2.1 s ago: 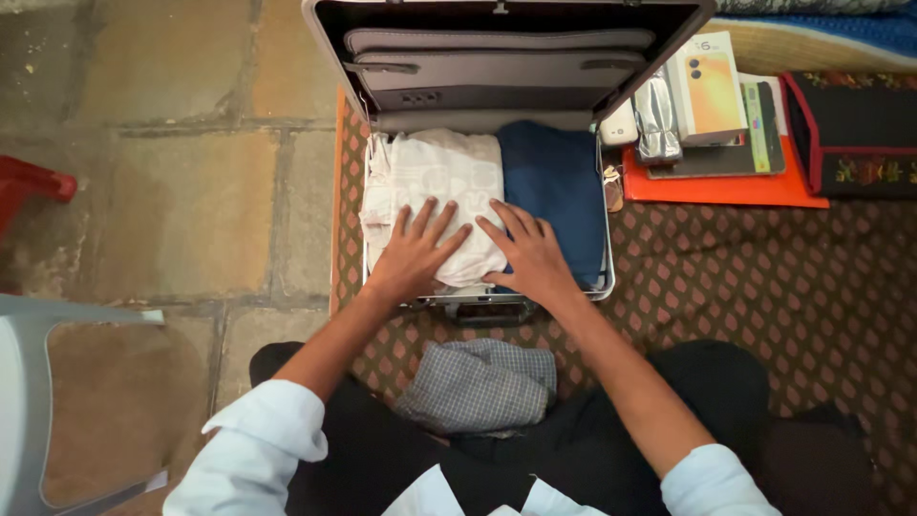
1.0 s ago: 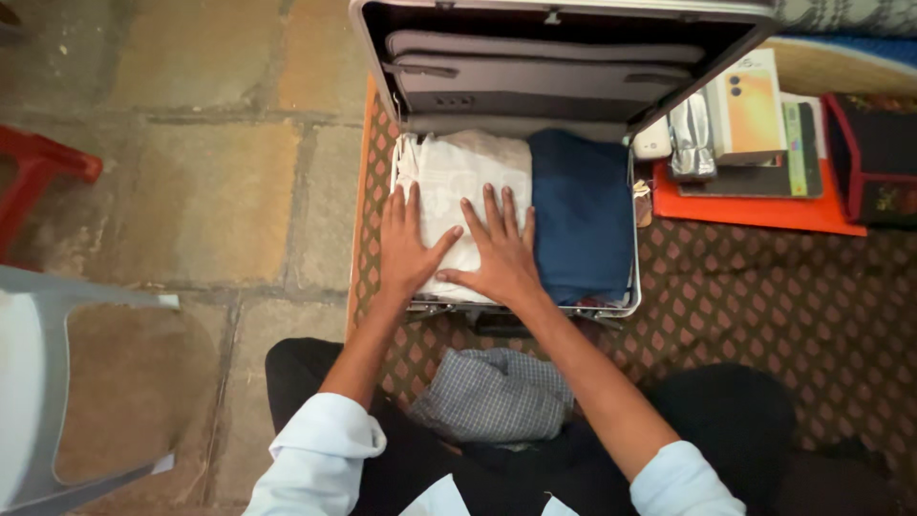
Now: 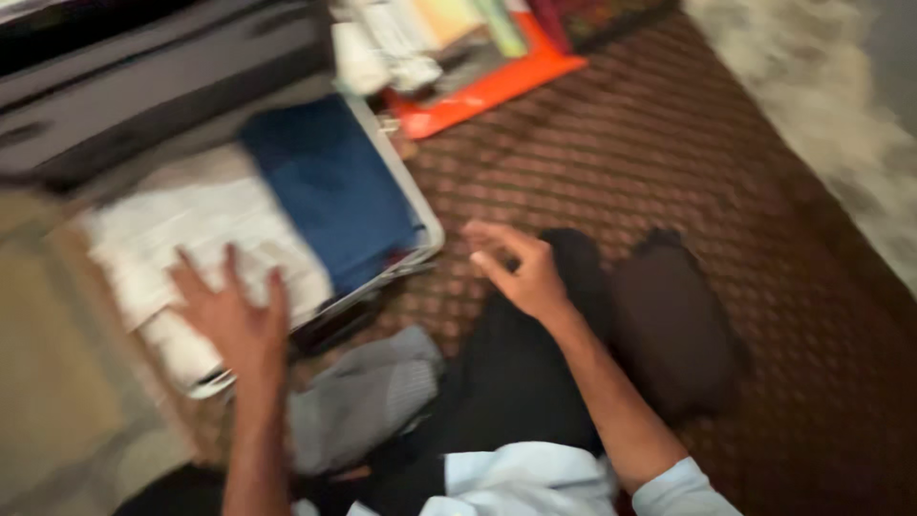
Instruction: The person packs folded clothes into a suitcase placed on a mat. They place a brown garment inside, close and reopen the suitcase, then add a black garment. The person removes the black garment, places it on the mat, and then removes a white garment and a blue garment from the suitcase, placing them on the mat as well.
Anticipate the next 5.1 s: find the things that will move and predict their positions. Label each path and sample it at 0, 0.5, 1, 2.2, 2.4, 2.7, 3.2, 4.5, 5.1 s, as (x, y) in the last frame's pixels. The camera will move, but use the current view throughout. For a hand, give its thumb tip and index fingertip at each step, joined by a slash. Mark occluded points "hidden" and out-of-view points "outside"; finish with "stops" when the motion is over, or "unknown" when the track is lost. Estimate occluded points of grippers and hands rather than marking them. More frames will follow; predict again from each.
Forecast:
folded brown garment: (673, 327) (697, 350) (722, 361) (819, 315) (721, 243) (465, 324) (379, 318) (273, 181) (276, 198)
left hand: (278, 272)/(230, 245) (645, 329)/(657, 310) (673, 342)/(670, 273) (644, 285)/(651, 314) (595, 290)/(645, 336) (405, 298)/(431, 272) (373, 344)/(319, 267) (181, 236)/(130, 182) (234, 201)/(144, 153)
right hand: (478, 259)/(475, 227) (736, 389)/(791, 386) (691, 436)/(724, 440) (813, 346)/(839, 321) (742, 308)/(762, 276) (542, 306)/(529, 304) (442, 271)/(405, 271) (385, 130)/(377, 90) (406, 154)/(376, 131)

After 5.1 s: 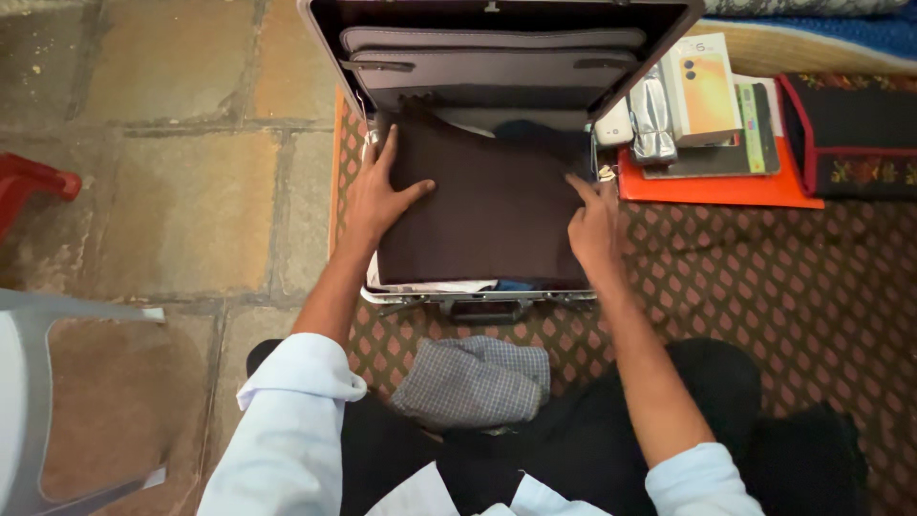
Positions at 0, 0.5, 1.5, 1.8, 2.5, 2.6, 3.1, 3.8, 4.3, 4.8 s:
gray hard-shell suitcase: (484, 146) (484, 146) (484, 146) (484, 146) (484, 146) (484, 146) (484, 146) (484, 146) (500, 150) (497, 184)
left hand: (433, 187)/(391, 123) (439, 171)/(442, 123) (435, 158)/(422, 123) (470, 201)/(436, 147) (431, 183)/(401, 138) (429, 181)/(400, 134) (425, 223)/(388, 175) (364, 189)/(335, 154) (372, 92)/(346, 6) (432, 232)/(391, 203)
right hand: (587, 210)/(571, 179) (509, 175)/(506, 140) (546, 169)/(559, 139) (488, 237)/(510, 186) (547, 216)/(573, 180) (549, 214)/(572, 181) (547, 212)/(582, 181) (622, 178)/(667, 141) (643, 56)/(664, 3) (640, 132)/(667, 85)

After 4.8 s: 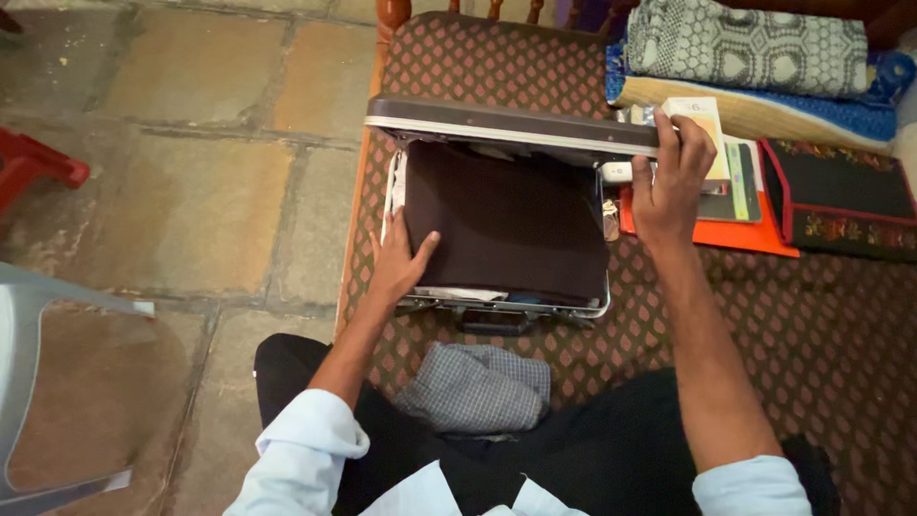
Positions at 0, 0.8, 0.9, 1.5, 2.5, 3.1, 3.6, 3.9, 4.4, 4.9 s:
gray hard-shell suitcase: (502, 193) (506, 212) (505, 211) (495, 220) stops
left hand: (435, 238)/(396, 208) (361, 211)/(374, 198) (352, 218)/(369, 202) (400, 306)/(362, 252) (416, 300)/(380, 246) (409, 294)/(375, 246) (380, 278)/(372, 246) (383, 282)/(373, 248) (384, 292)/(375, 247) (409, 302)/(377, 247)
right hand: (634, 154)/(659, 115) (609, 239)/(633, 208) (603, 252)/(627, 221) (572, 305)/(598, 257) (507, 337)/(513, 311) (434, 344)/(453, 294) (447, 347)/(455, 300) (502, 360)/(525, 309) (532, 346)/(561, 302) (548, 337)/(582, 296)

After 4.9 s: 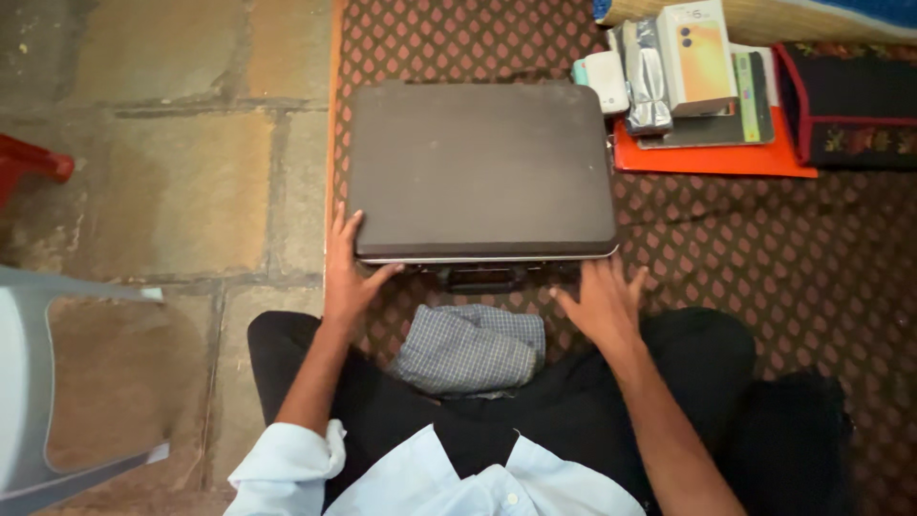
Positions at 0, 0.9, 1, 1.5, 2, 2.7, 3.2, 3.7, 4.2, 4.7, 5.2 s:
left hand: (399, 268)/(359, 213) (409, 276)/(359, 217) (410, 279)/(360, 219) (379, 257)/(362, 225) (347, 220)/(345, 208) (393, 292)/(393, 209) (389, 279)/(391, 217) (381, 279)/(393, 221) (390, 292)/(348, 248) (399, 303)/(355, 272) (361, 278)/(352, 263)
right hand: (551, 294)/(587, 248) (508, 296)/(530, 270) (490, 256)/(501, 247) (401, 222)/(422, 162) (406, 223)/(435, 163) (416, 219)/(437, 165) (418, 219)/(440, 167) (416, 219)/(439, 166) (418, 221)/(438, 169) (418, 223)/(436, 170) (418, 225)/(432, 172)

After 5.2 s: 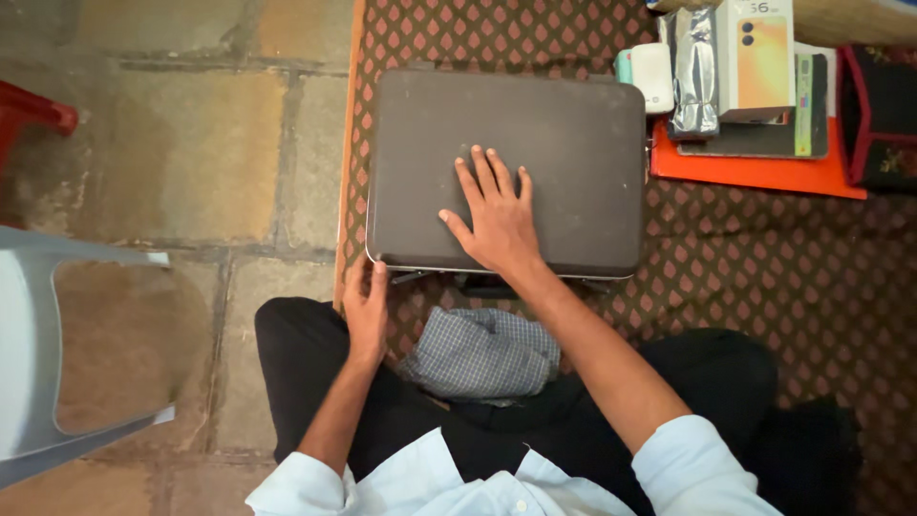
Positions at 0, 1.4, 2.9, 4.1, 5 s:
left hand: (382, 265)/(373, 248) (418, 166)/(384, 162) (474, 280)/(466, 216) (596, 216)/(588, 167) (340, 282)/(363, 270)
right hand: (445, 215)/(462, 160) (444, 227)/(468, 168) (480, 194)/(492, 157) (616, 273)/(625, 212) (687, 298)/(650, 272)

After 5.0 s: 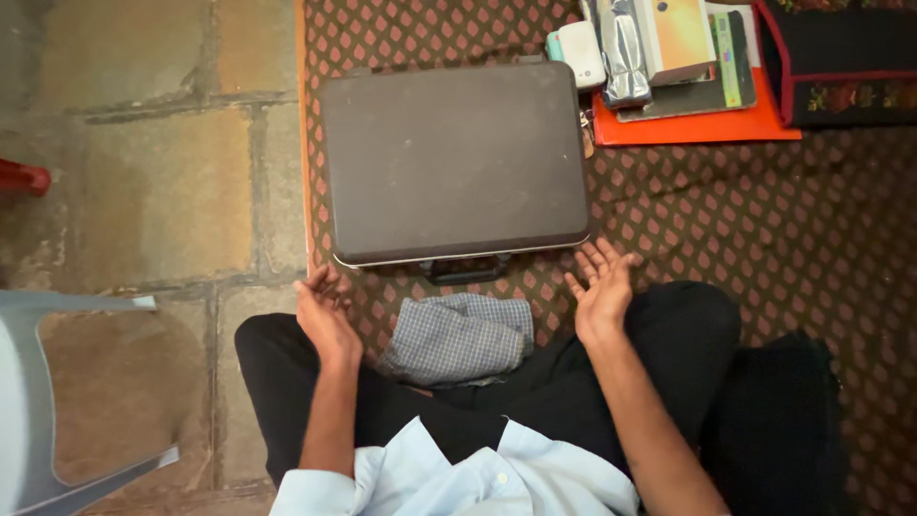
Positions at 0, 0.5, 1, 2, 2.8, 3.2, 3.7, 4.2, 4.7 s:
gray hard-shell suitcase: (456, 166) (452, 162) (458, 162) (455, 123) (448, 100) (453, 152) stops
folded black garment: (777, 423) (777, 423) (777, 423) (777, 423) (777, 423) (777, 423) (757, 464) (773, 472) (895, 324)
left hand: (300, 285)/(323, 272) (348, 260)/(351, 263) (350, 256)/(358, 260) outside (449, 113)/(448, 149) (729, 381)/(714, 370) (726, 406)/(717, 352) (755, 424)/(835, 379) (857, 409)/outside
right hand: (631, 257)/(598, 240) (582, 240)/(572, 237) (585, 237)/(571, 242) (560, 253)/(560, 245) (555, 252)/(556, 247) (786, 432)/(799, 429) outside outside (772, 402)/(777, 364)

